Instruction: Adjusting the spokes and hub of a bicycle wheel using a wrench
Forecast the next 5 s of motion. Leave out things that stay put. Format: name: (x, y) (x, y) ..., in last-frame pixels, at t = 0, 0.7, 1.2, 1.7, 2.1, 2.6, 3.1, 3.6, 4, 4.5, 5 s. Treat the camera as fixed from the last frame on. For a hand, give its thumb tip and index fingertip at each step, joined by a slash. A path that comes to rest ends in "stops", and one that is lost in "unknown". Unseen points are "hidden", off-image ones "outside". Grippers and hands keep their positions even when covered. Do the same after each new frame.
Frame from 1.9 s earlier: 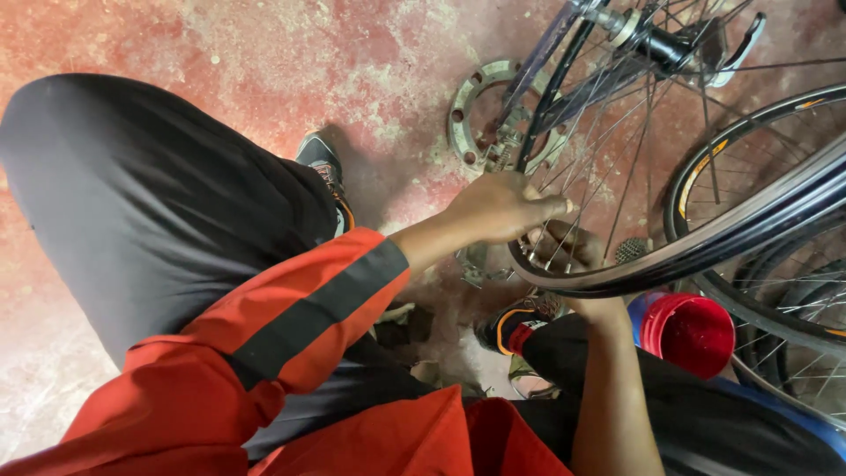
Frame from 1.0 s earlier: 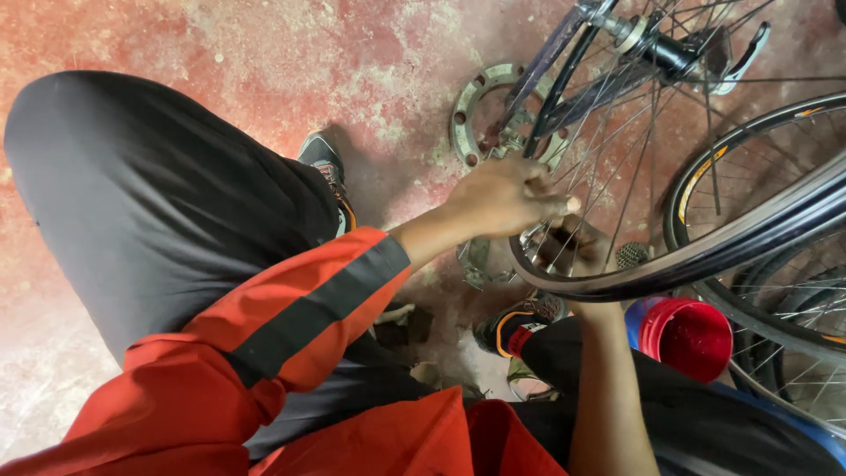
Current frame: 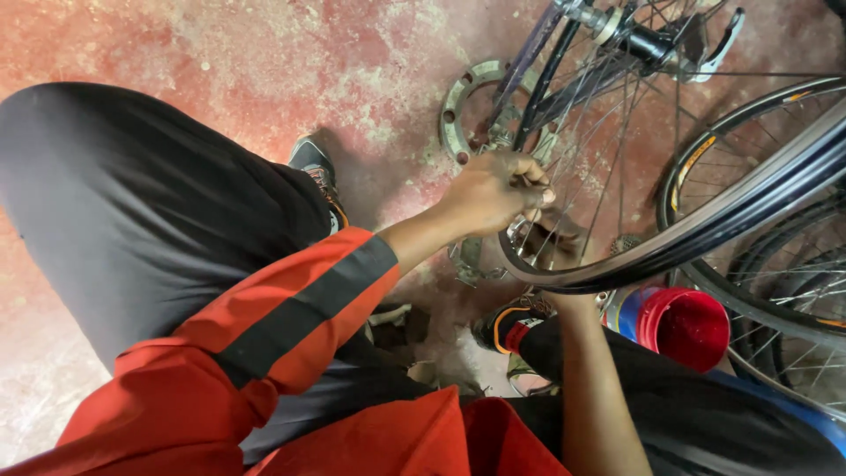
small round metal spoke wrench: (524, 233) (521, 234) (524, 240) (523, 234) (567, 218) (567, 220) (563, 222) stops
left hand: (547, 199)/(550, 194) (544, 197)/(547, 191) (517, 224)/(513, 218) (525, 203)/(525, 181) (537, 190)/(539, 185) (551, 159)/(540, 182) (551, 168)/(550, 176) (567, 174)/(588, 164) (542, 184)/(547, 185) (525, 184)/(531, 180) (530, 195)/(532, 202)
right hand: (525, 224)/(527, 206) (543, 225)/(548, 210) (546, 221)/(554, 211) (543, 216)/(553, 210) (578, 215)/(594, 212) (581, 215)/(592, 212) (572, 216)/(587, 213) stops

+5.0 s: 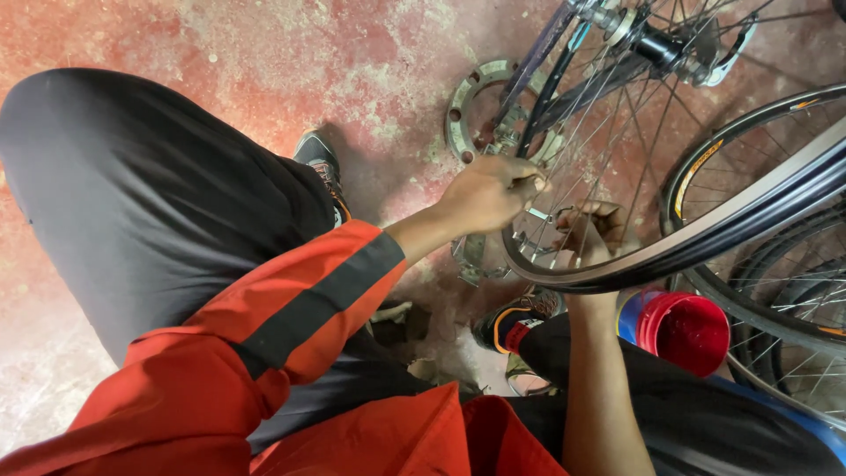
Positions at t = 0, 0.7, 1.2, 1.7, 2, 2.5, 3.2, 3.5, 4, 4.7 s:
small round metal spoke wrench: (564, 221) (560, 218) (556, 221) (537, 231) (530, 232) stops
left hand: (537, 191)/(539, 199) (544, 197)/(541, 184) (526, 196)/(535, 187) (527, 202)/(531, 195) (524, 203)/(530, 198) (526, 205)/(533, 199) (527, 203)/(537, 198) (532, 210)/(541, 203) stops
right hand: (575, 213)/(589, 211) (569, 211)/(586, 216) (565, 218)/(583, 209) (546, 222)/(548, 212) (545, 223)/(542, 211) (540, 223)/(537, 211) (540, 219)/(533, 209) (538, 219)/(531, 207) (536, 220)/(531, 207) (540, 226)/(536, 209)

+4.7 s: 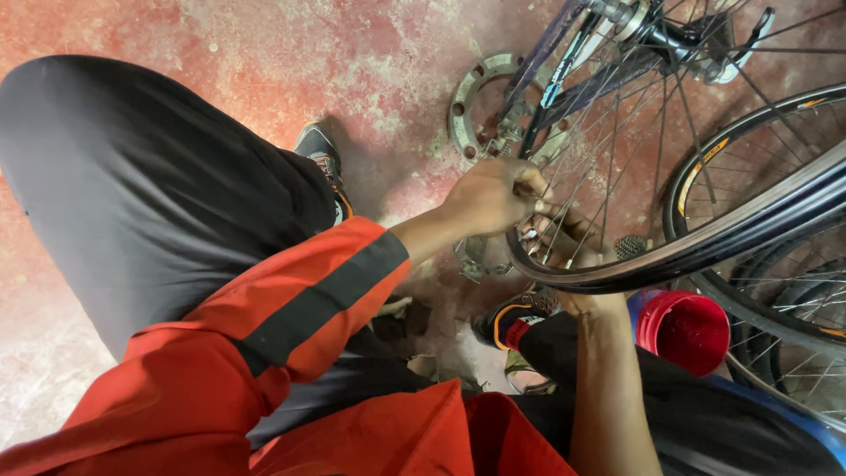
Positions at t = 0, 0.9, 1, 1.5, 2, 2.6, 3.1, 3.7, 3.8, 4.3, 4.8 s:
black bicycle wheel without tire: (671, 40) (668, 45) (666, 44) (665, 45) (667, 41) (666, 42) (666, 41) (664, 38) (661, 42) (654, 34) (667, 41)
small round metal spoke wrench: (531, 234) (536, 230) (537, 229) (539, 227) (558, 223) (547, 238) (535, 234) (527, 239) (528, 239) (528, 234) (535, 239)
right hand: (544, 225)/(540, 208) (517, 213)/(532, 207) (515, 210)/(533, 205) (523, 227)/(549, 230) (546, 224)/(567, 218) (545, 235)/(563, 216) (543, 242)/(557, 220) (538, 230)/(543, 221) (538, 235)/(544, 225) (533, 212)/(543, 203) (541, 227)/(554, 218)

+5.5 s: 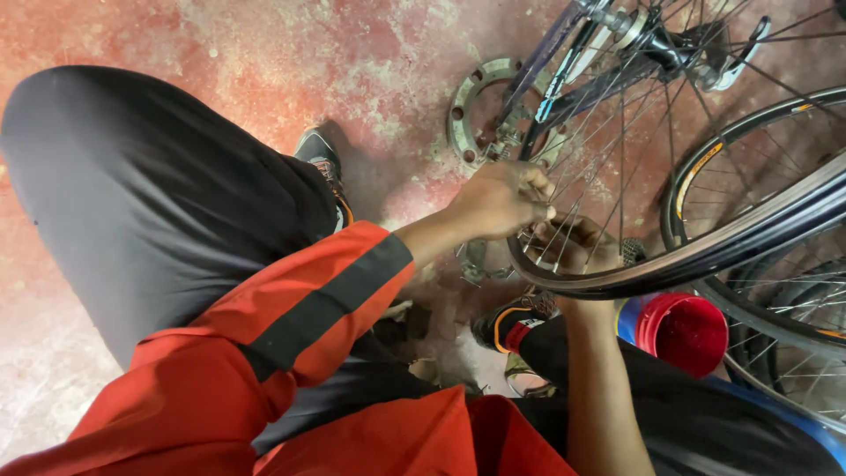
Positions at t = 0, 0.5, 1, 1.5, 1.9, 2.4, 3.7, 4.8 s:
small round metal spoke wrench: (534, 235) (528, 237) (528, 236) (528, 234) (528, 234) (529, 231) (530, 236) (578, 214)
left hand: (551, 214)/(551, 202) (541, 211)/(550, 199) (544, 217)/(549, 202) (551, 220)/(555, 204) (548, 217)/(552, 203) (550, 216)/(553, 201) (553, 210)/(540, 173) (507, 192)/(494, 175)
right hand: (538, 228)/(554, 220) (534, 227)/(553, 220) (531, 219)/(549, 213) (516, 247)/(528, 243) (518, 252)/(530, 247) (523, 252)/(535, 247) (567, 210)/(581, 201) (586, 209)/(596, 206)

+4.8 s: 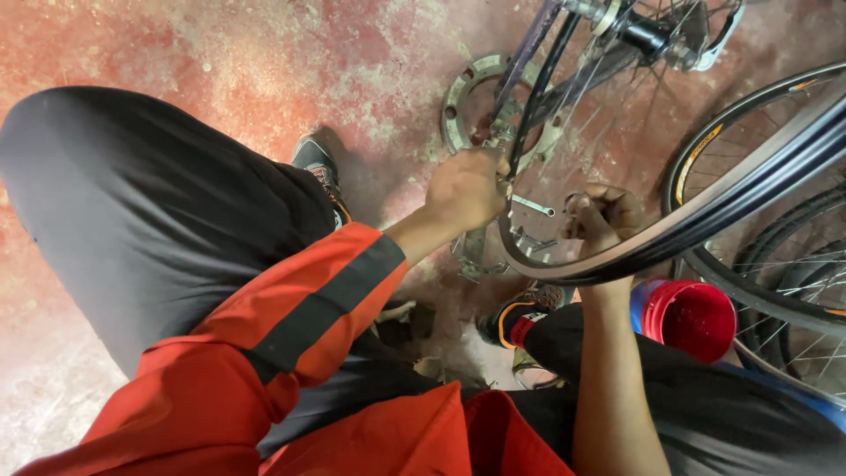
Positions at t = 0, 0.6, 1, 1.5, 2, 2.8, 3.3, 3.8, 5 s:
black bicycle wheel without tire: (642, 34) (642, 35) (657, 37) (641, 47) stops
left hand: (506, 187)/(492, 171) (507, 187)/(516, 180) (583, 168)/(571, 140) (489, 188)/(486, 166) (487, 176)/(488, 165) (495, 181)/(493, 172) (495, 183)/(494, 177) (495, 183)/(495, 180) (497, 189)/(494, 183)

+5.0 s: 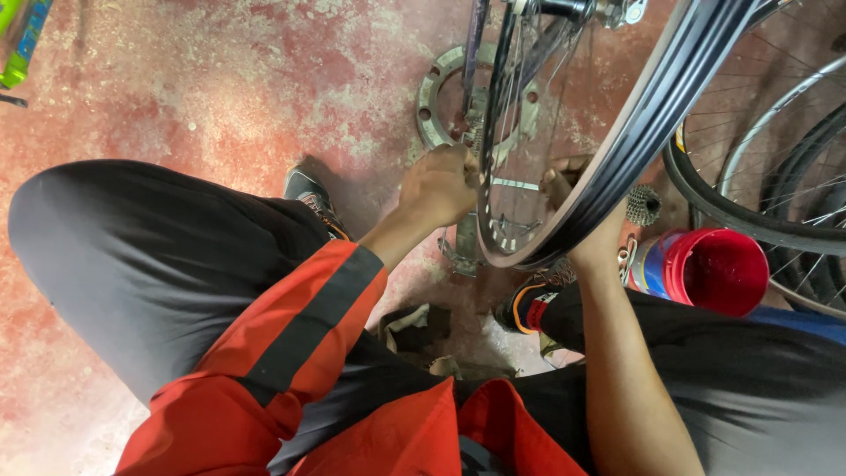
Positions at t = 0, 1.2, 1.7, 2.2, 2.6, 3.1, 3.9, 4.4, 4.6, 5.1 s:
left hand: (474, 184)/(472, 179) (504, 142)/(529, 128) (447, 100)/(456, 96) (451, 41)/outside (456, 40)/(473, 5) (461, 38)/(468, 5) stops

